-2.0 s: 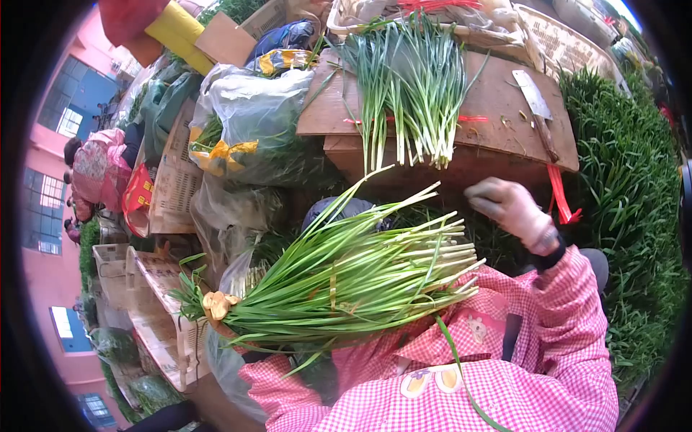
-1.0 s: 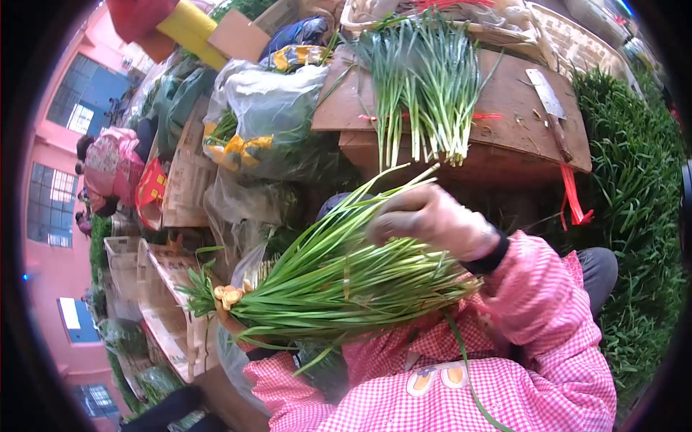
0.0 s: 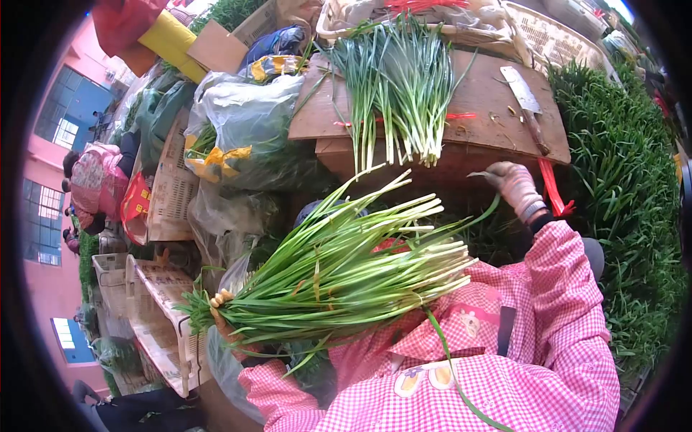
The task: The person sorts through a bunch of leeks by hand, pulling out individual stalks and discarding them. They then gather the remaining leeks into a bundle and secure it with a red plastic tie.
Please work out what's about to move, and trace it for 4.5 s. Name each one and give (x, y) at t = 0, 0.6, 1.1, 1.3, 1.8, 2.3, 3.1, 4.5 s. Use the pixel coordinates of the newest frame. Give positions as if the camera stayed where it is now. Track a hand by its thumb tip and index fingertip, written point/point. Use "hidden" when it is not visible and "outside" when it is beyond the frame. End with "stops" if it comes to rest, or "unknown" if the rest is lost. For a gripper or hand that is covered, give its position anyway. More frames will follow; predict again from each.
bunch of green leeks: (330, 274) (297, 277) (312, 281) (308, 279) (312, 276) (330, 275) stops
single leek stalk: hidden hidden hidden hidden (423, 205) (520, 200) (477, 194) hidden
left hand: (211, 310)/(215, 302) (198, 306)/(204, 303) (203, 310)/(208, 310) (201, 312)/(207, 311) (202, 312)/(209, 308) (209, 300)/(221, 298) (206, 297)/(218, 295) (202, 299)/(211, 293)
right hand: (479, 184)/(480, 176) (318, 284)/(312, 275) (461, 219)/(450, 212) (362, 242)/(348, 241) (462, 171)/(450, 167) (553, 181)/(550, 176) (516, 221)/(514, 218) (414, 254)/(413, 252)

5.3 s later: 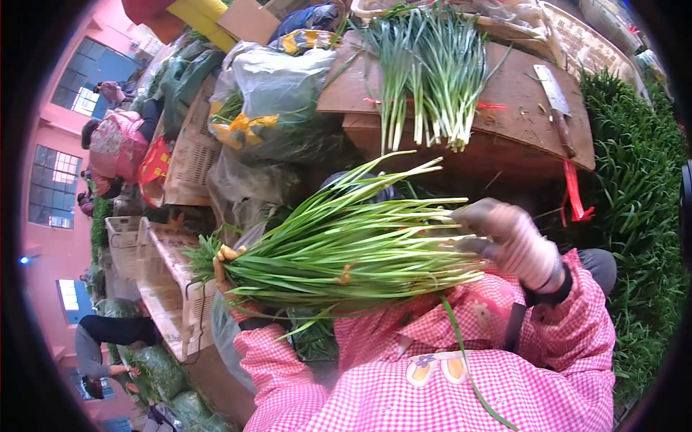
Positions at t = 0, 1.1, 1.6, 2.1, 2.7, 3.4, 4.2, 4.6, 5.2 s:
bunch of green leeks: (335, 246) (335, 246) (350, 244) (348, 243) (339, 243) (340, 243) (333, 243) (320, 240) (324, 233)
single leek stalk: hidden hidden (515, 154) (516, 195) hidden hidden hidden hidden hidden
left hand: (214, 261)/(221, 257) (209, 261)/(218, 257) (227, 254)/(234, 243) (225, 254)/(233, 243) (215, 254)/(224, 247) (210, 245)/(216, 233) (200, 246)/(205, 234) (192, 235)/(195, 219) (185, 224)/(188, 207)
right hand: (462, 250)/(457, 222) (399, 281)/(387, 268) (554, 189)/(543, 182) (533, 234)/(536, 223) (417, 257)/(411, 250) (458, 220)/(448, 209) (423, 229)/(445, 221) (406, 232)/(406, 214) (416, 198)/(411, 184)

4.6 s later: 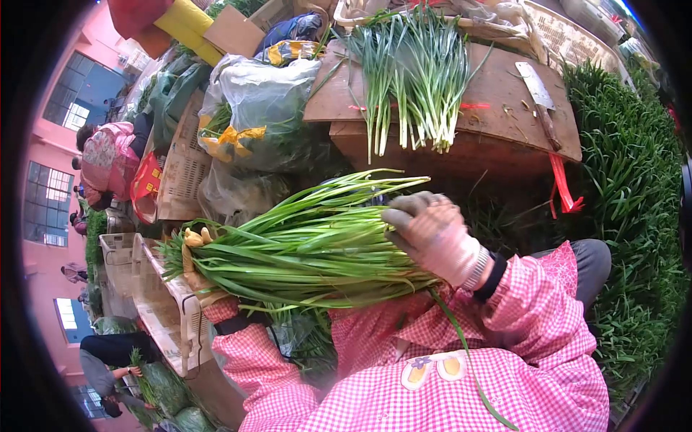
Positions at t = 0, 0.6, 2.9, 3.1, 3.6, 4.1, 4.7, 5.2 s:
left hand: (185, 247)/(188, 231) (178, 236)/(181, 218) (195, 263)/(201, 254) (192, 261)/(198, 251) (184, 262)/(187, 250) (192, 261)/(199, 251) stops
right hand: (394, 233)/(392, 215) (401, 199)/(396, 186) (511, 225)/(514, 214) (446, 230)/(440, 224) (363, 243)/(360, 234) (528, 223)/(528, 219) (414, 236)/(412, 229) (421, 253)/(435, 241)

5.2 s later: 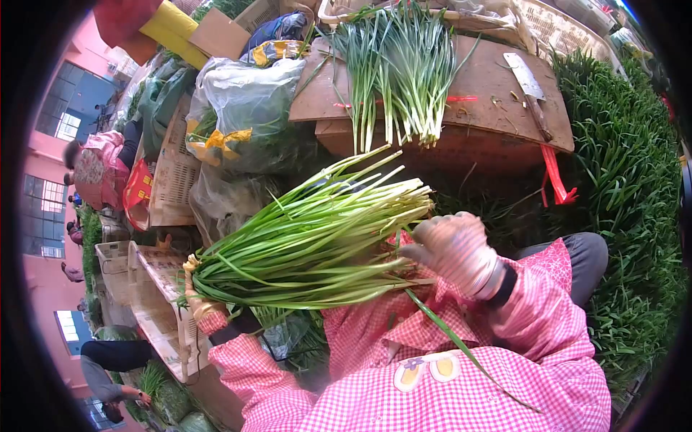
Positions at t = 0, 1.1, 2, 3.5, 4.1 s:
left hand: (183, 265)/(190, 255) (205, 277)/(211, 266) (212, 274)/(217, 262) (238, 280)/(234, 269) (220, 285)/(231, 275)
right hand: (408, 251)/(423, 239) (479, 196)/(475, 183) (463, 174)/(461, 164) (429, 185)/(424, 180) (407, 234)/(398, 215)

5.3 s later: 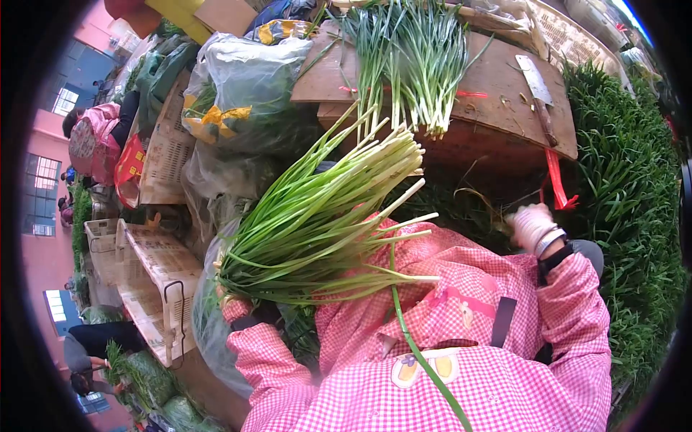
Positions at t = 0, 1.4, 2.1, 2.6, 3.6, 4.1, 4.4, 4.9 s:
bunch of green leeks: (318, 221) (302, 222) (297, 227) (312, 226) (295, 230) (286, 233) (291, 227) (299, 228)
left hand: (217, 271)/(229, 260) (235, 271)/(223, 257) (204, 271)/(206, 260) (192, 266)/(198, 252) (175, 255)/(179, 244) (166, 252)/(167, 241) (175, 247)/(176, 235) (179, 251)/(182, 239)
right hand: (495, 225)/(495, 218) (335, 260)/(344, 227) (349, 240)/(347, 232) (514, 197)/(511, 191) (468, 202)/(467, 195) (393, 309)/(377, 292) (376, 220)/(365, 206) (390, 244)/(384, 227)

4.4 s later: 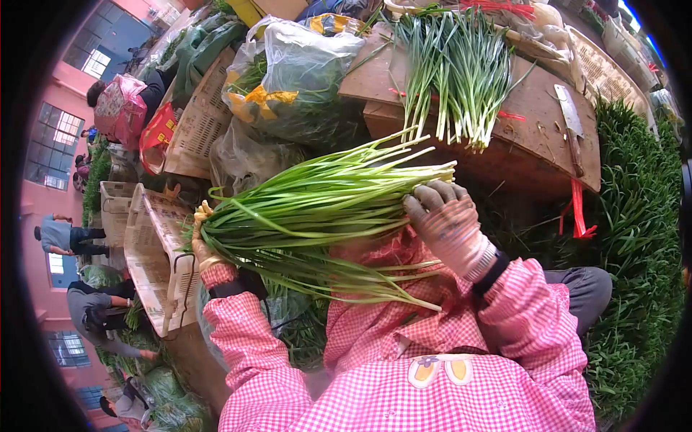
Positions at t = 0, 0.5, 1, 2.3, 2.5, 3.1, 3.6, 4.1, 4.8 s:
bunch of green leeks: (322, 216) (329, 219) (331, 220) (308, 223) (310, 224) (320, 231) (326, 230) (328, 229) (326, 235)
left hand: (199, 216)/(202, 204) (203, 221)/(208, 209) (203, 223)/(209, 209) (207, 226)/(209, 218) (208, 224)/(211, 215) (198, 226)/(203, 216) (196, 229)/(201, 213) (200, 230)/(205, 214) (195, 235)/(192, 220)
right hand: (418, 218)/(411, 203) (432, 242)/(425, 226) (422, 256)/(416, 253) (475, 216)/(482, 227) (474, 242)/(469, 223) (439, 301)/(433, 292) (466, 256)/(465, 240) (404, 348)/(397, 342) (485, 292)/(488, 300)

